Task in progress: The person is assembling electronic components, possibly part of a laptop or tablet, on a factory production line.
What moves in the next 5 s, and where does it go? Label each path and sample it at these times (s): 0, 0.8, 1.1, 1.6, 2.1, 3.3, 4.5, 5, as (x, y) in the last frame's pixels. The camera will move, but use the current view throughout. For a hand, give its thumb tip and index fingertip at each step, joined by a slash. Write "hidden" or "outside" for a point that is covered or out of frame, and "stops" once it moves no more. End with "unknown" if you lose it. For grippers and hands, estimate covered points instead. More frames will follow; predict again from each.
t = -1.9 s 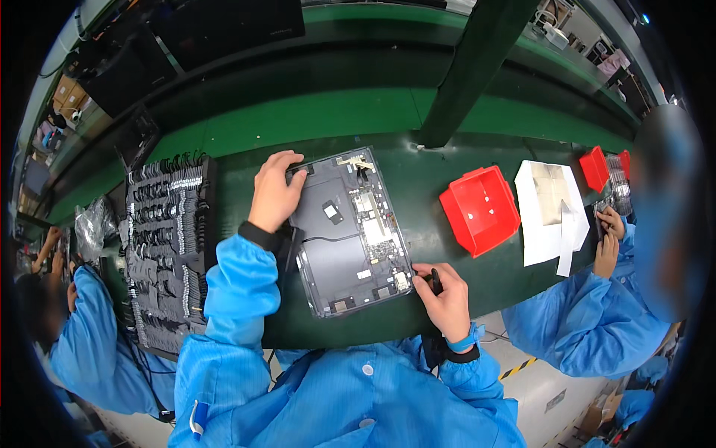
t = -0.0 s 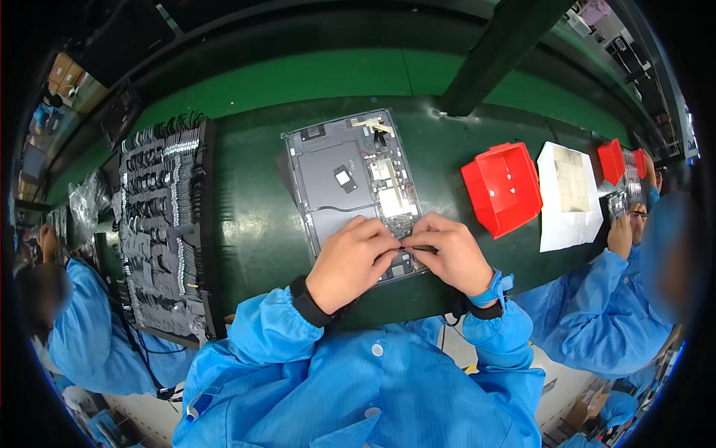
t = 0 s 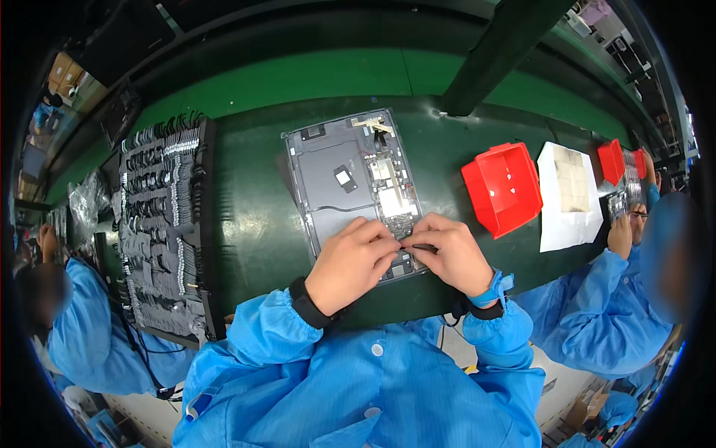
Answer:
black tweezers: (423, 248) (422, 242) (418, 246) (441, 224) (451, 224) (458, 234) (413, 158) (454, 153)
small gray module with cable: hidden hidden hidden hidden hidden (318, 268) (380, 116) (373, 118)
right hand: (416, 253)/(407, 242) (417, 247)/(411, 237) (417, 249)/(409, 240) (430, 230)/(428, 215) (437, 219)/(436, 209) (435, 232)/(435, 224) (401, 158)/(407, 154) (442, 142)/(425, 163)

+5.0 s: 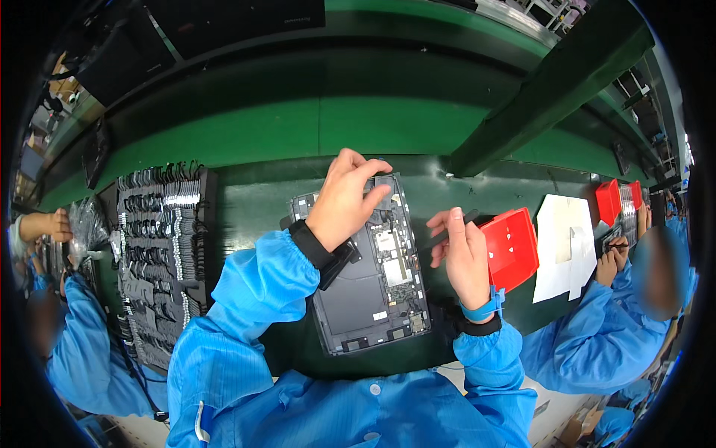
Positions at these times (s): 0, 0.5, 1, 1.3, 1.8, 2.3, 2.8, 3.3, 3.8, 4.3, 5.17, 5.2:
black tweezers: (461, 222) (438, 229) (436, 227) (437, 226) (440, 224) stops
left hand: (385, 188)/(386, 169) (388, 238)/(393, 228) (388, 233)/(391, 227) (387, 233)/(390, 228) (390, 233)/(393, 225) (393, 230)/(392, 229) (393, 233)/(393, 224) (393, 232)/(393, 222) unknown
right hand: (451, 212)/(432, 229) (435, 226)/(428, 224) (432, 225)/(425, 222) (430, 224)/(425, 222) (436, 220)/(431, 219) stops

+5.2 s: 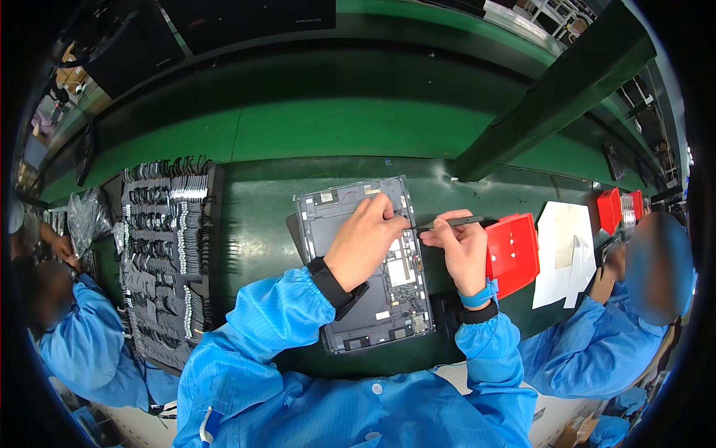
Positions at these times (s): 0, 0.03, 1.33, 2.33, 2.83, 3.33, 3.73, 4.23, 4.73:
open gray tablet chassis: (366, 267) (366, 267) (366, 267) (366, 267) (366, 267) (358, 254) (328, 129) (296, 96) (286, 91)
black tweezers: (446, 223) (446, 223) (414, 227) (410, 224) (411, 227) (421, 269) (436, 266) (425, 283) (430, 266)
right hand: (438, 220)/(437, 219) (438, 219)/(438, 219) (432, 238)/(424, 228) (428, 232)/(422, 225) (424, 238)/(417, 227) (411, 275)/(414, 254) (423, 266)/(420, 262) (419, 281)/(419, 275) (418, 269)/(413, 269)

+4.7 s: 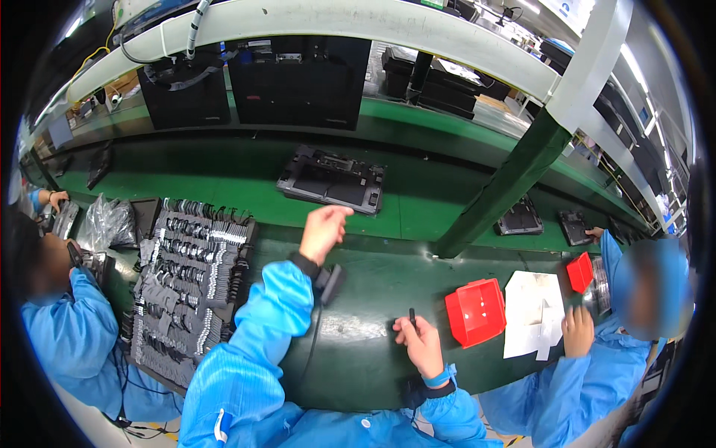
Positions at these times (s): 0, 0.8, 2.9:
black tweezers: (413, 321) (388, 276) (388, 279)
left hand: (343, 211)/(349, 214) (380, 294)/(380, 281) unknown
right hand: (403, 323)/(399, 324) (382, 272)/(377, 281) (373, 277)/(374, 279)

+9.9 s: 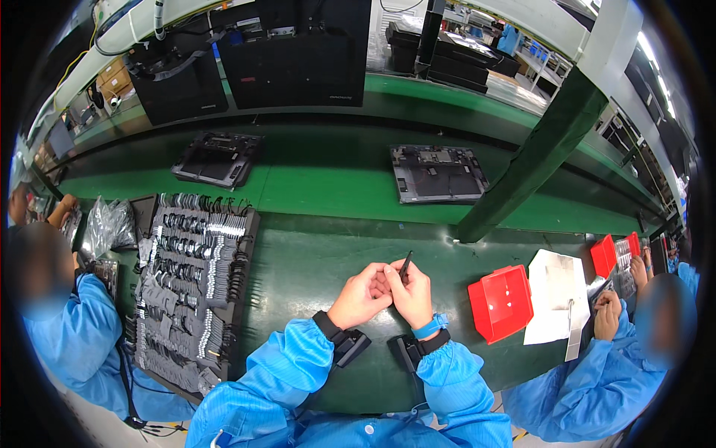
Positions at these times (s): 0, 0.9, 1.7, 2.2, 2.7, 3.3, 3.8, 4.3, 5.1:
black tweezers: (404, 268) (404, 267) (412, 268) (441, 330) (432, 337) (424, 338) (422, 333) (430, 337) (455, 341)
open gray tablet chassis: (437, 174) (437, 174) (437, 174) (410, 170) (413, 167) (404, 158) (387, 152) (343, 191) (380, 311)
left hand: (392, 295)/(392, 271) (392, 295)/(392, 271) (396, 294)/(400, 272) (361, 176)/(349, 185) (360, 166)/(349, 171) (345, 151)/(346, 150) (358, 153)/(359, 157) (294, 179)/(311, 177) (383, 314)/(384, 310)
right hand: (388, 268)/(390, 269) (387, 268)/(389, 269) (396, 268)/(397, 270) (424, 329)/(423, 330) (419, 332)/(419, 332) (414, 332)/(416, 330) (413, 327)/(414, 325) (425, 326)/(420, 328) (444, 341)/(443, 334)

